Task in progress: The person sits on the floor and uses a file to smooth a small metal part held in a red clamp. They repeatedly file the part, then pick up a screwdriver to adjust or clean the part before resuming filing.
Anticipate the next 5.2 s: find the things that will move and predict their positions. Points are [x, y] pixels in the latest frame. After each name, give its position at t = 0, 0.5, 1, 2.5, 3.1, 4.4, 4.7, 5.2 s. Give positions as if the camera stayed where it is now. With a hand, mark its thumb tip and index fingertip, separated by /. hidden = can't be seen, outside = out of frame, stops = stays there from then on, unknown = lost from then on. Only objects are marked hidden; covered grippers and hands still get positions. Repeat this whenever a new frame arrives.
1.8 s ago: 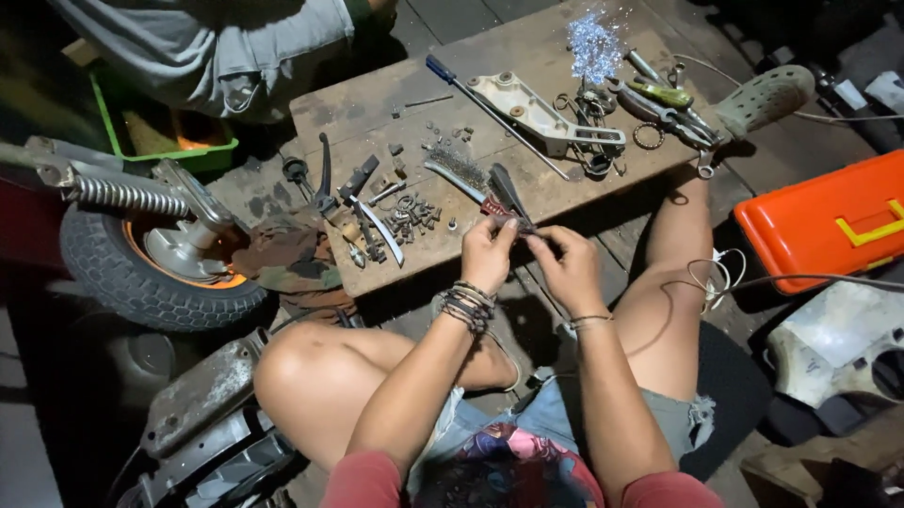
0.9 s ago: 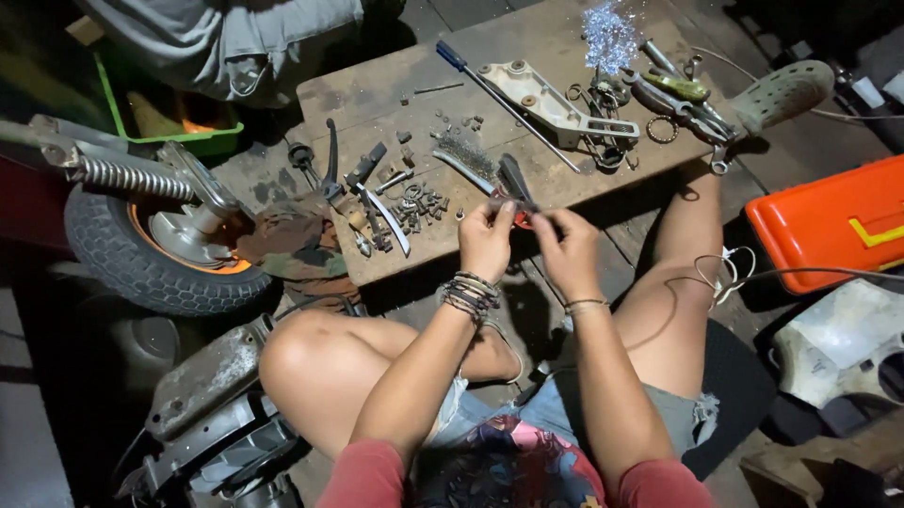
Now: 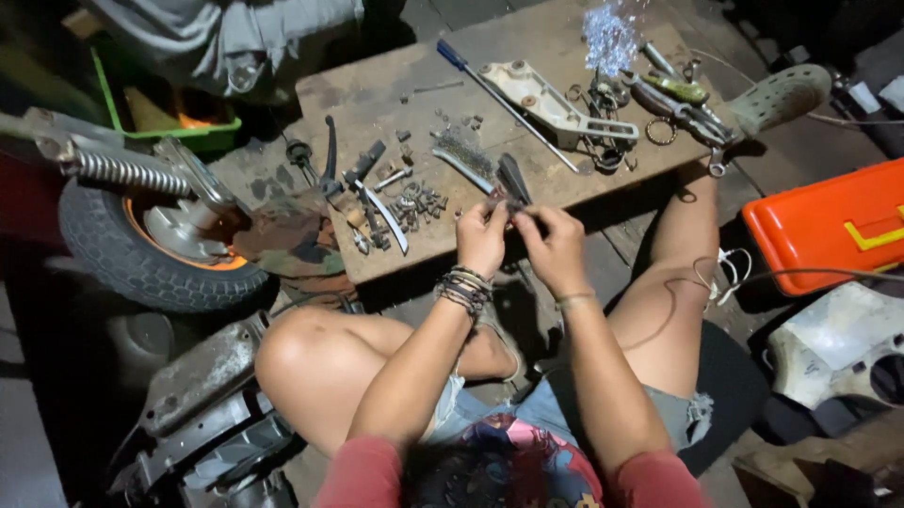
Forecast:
small dark piece of sandpaper: [514, 210] [534, 204] [534, 206] hidden hidden hidden hidden hidden
left hand: [502, 203]/[506, 206] [453, 198]/[447, 200] [450, 209]/[446, 207] [443, 118]/[438, 109] [443, 122]/[437, 115] [419, 116]/[417, 107] [413, 119]/[420, 117] [448, 122]/[451, 120]
right hand: [521, 215]/[521, 217] [528, 205]/[536, 221] [530, 207]/[535, 212] [533, 154]/[532, 173] [530, 157]/[531, 177] stops

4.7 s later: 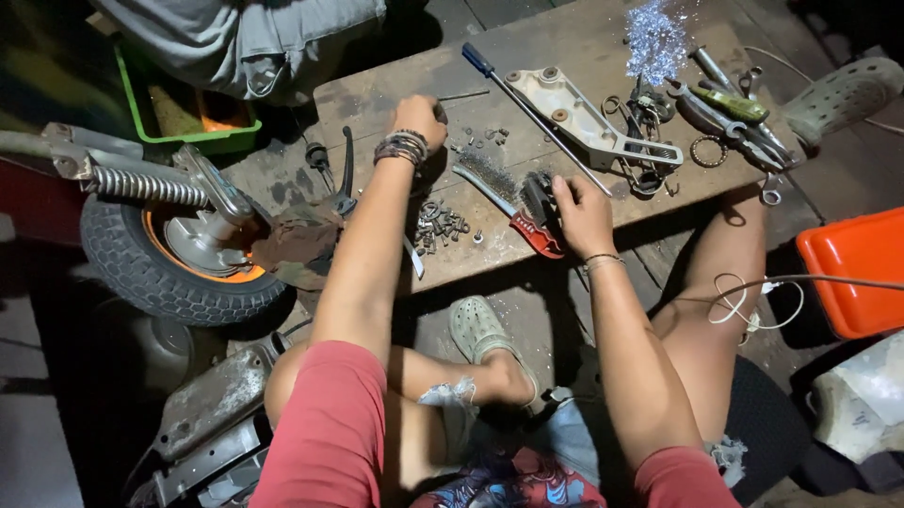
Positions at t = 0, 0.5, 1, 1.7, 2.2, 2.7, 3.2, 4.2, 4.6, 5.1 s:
small dark piece of sandpaper: hidden hidden hidden hidden [585, 177] [582, 221] [599, 226] [579, 242] [583, 238] [574, 234]
small round metal part: hidden hidden hidden hidden hidden [553, 218] [568, 227] [560, 234] [555, 229] [539, 231]
left hand: [431, 125]/[439, 122] [469, 129]/[472, 126] [489, 129]/[483, 134] [512, 134]/[511, 119] [519, 142]/[520, 134] [551, 223]/[546, 212] [565, 230]/[557, 206] [558, 236]/[558, 210] [554, 229]/[555, 206] [535, 238]/[513, 202]
right hand: [557, 181]/[559, 196] [555, 183]/[560, 190] [554, 183]/[556, 195] [563, 177]/[561, 189] [580, 188]/[582, 181] [582, 234]/[592, 226] [611, 240]/[617, 235] [586, 254]/[591, 244] [591, 247]/[597, 239] [579, 241]/[594, 251]

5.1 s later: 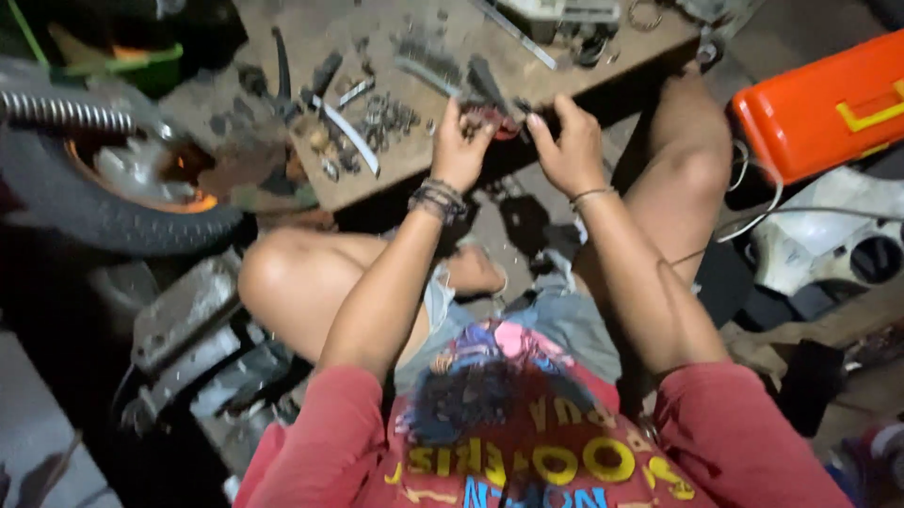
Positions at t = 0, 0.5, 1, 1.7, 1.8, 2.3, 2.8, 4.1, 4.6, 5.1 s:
small dark piece of sandpaper: [527, 110] [523, 130] [526, 135] [530, 139] [531, 130] [545, 105] [537, 77] [523, 88] [543, 72] [528, 92]
small round metal part: [494, 123] [501, 122] [512, 130] [500, 138] [498, 138] [521, 96] [505, 83] [505, 87] stops
left hand: [491, 129]/[465, 95] [494, 124]/[483, 91] [505, 135]/[506, 104] [496, 144]/[490, 118] [494, 142]/[488, 118] [522, 98]/[517, 68] [502, 88]/[497, 65] [507, 89]/[502, 63] [506, 94]/[499, 71] [503, 97]/[498, 74]
right hand: [533, 117]/[549, 126] [535, 141]/[540, 133] [533, 148]/[536, 135] [539, 149]/[540, 145] [535, 143]/[535, 136] [554, 116]/[558, 108] [547, 90]/[549, 86] [531, 97]/[534, 91] [552, 89]/[556, 87] [539, 102]/[538, 96]

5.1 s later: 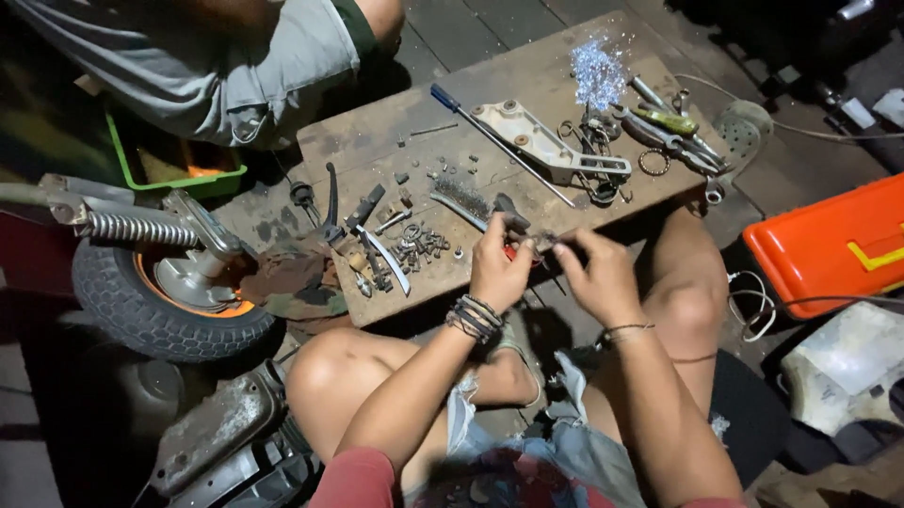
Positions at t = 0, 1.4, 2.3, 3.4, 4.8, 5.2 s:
small dark piece of sandpaper: [551, 241] [562, 226] [549, 236] [543, 242] [554, 238] [564, 221]
small round metal part: [531, 241] [519, 231] [524, 235] [525, 237] [523, 233] [519, 227]
left hand: [528, 244]/[524, 226] [516, 234]/[508, 220] [522, 238]/[519, 223] [521, 239]/[518, 226] [519, 234]/[515, 222] [513, 228]/[507, 218]
right hand: [561, 250]/[560, 244] [572, 239]/[571, 235] [558, 247]/[562, 247] [552, 250]/[551, 244] [567, 251]/[564, 246] [574, 233]/[571, 229]

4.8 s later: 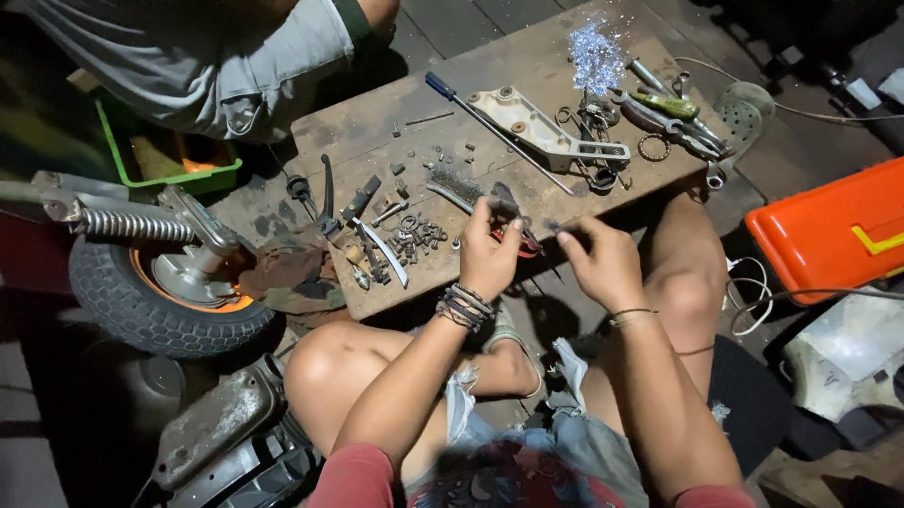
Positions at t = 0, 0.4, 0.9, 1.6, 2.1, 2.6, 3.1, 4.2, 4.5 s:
small dark piece of sandpaper: [554, 226] [563, 209] [531, 228] [551, 225] [537, 235] [543, 221] [540, 223] [566, 220] [565, 218]
small round metal part: [521, 222] [517, 215] [514, 221] [521, 224] [515, 227] [514, 221] [512, 221] [544, 237] [541, 235]
left hand: [517, 223]/[513, 210] [512, 216]/[505, 207] [510, 222]/[509, 216] [514, 226]/[518, 217] [510, 228]/[514, 220] [506, 223]/[508, 217] [508, 223]/[507, 215] [541, 242]/[540, 237] [537, 242]/[535, 240]
right hand: [567, 239]/[564, 234] [573, 221]/[570, 217] [542, 237]/[546, 232] [560, 238]/[563, 233] [545, 245]/[551, 239] [551, 232]/[548, 227] [549, 232]/[552, 226] [554, 235]/[557, 244] [549, 228]/[551, 235]

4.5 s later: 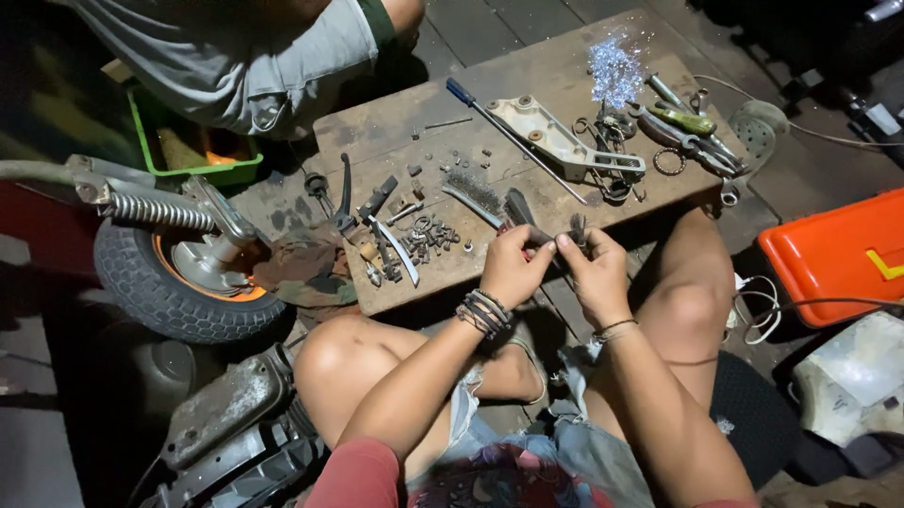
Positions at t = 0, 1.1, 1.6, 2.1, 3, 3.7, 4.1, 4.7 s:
small dark piece of sandpaper: [578, 229] [567, 223] [554, 238] [555, 235] [575, 234] [593, 228] [585, 212] [574, 213]
small round metal part: [554, 244] [533, 230] [541, 241] [526, 241] [540, 239] [548, 231] [549, 225] [543, 218]
left hand: [549, 250]/[548, 248] [530, 234]/[532, 237] [537, 242]/[538, 244] [521, 243]/[529, 242] [533, 242]/[538, 243] [544, 234]/[548, 236] [545, 227]/[549, 232] [538, 220]/[542, 224]
right hand: [562, 238]/[563, 244] [576, 230]/[574, 247] [561, 244]/[562, 257] [567, 238]/[576, 263] [591, 240]/[593, 263] [603, 235]/[613, 256] [597, 216]/[608, 230] [582, 218]/[593, 226]

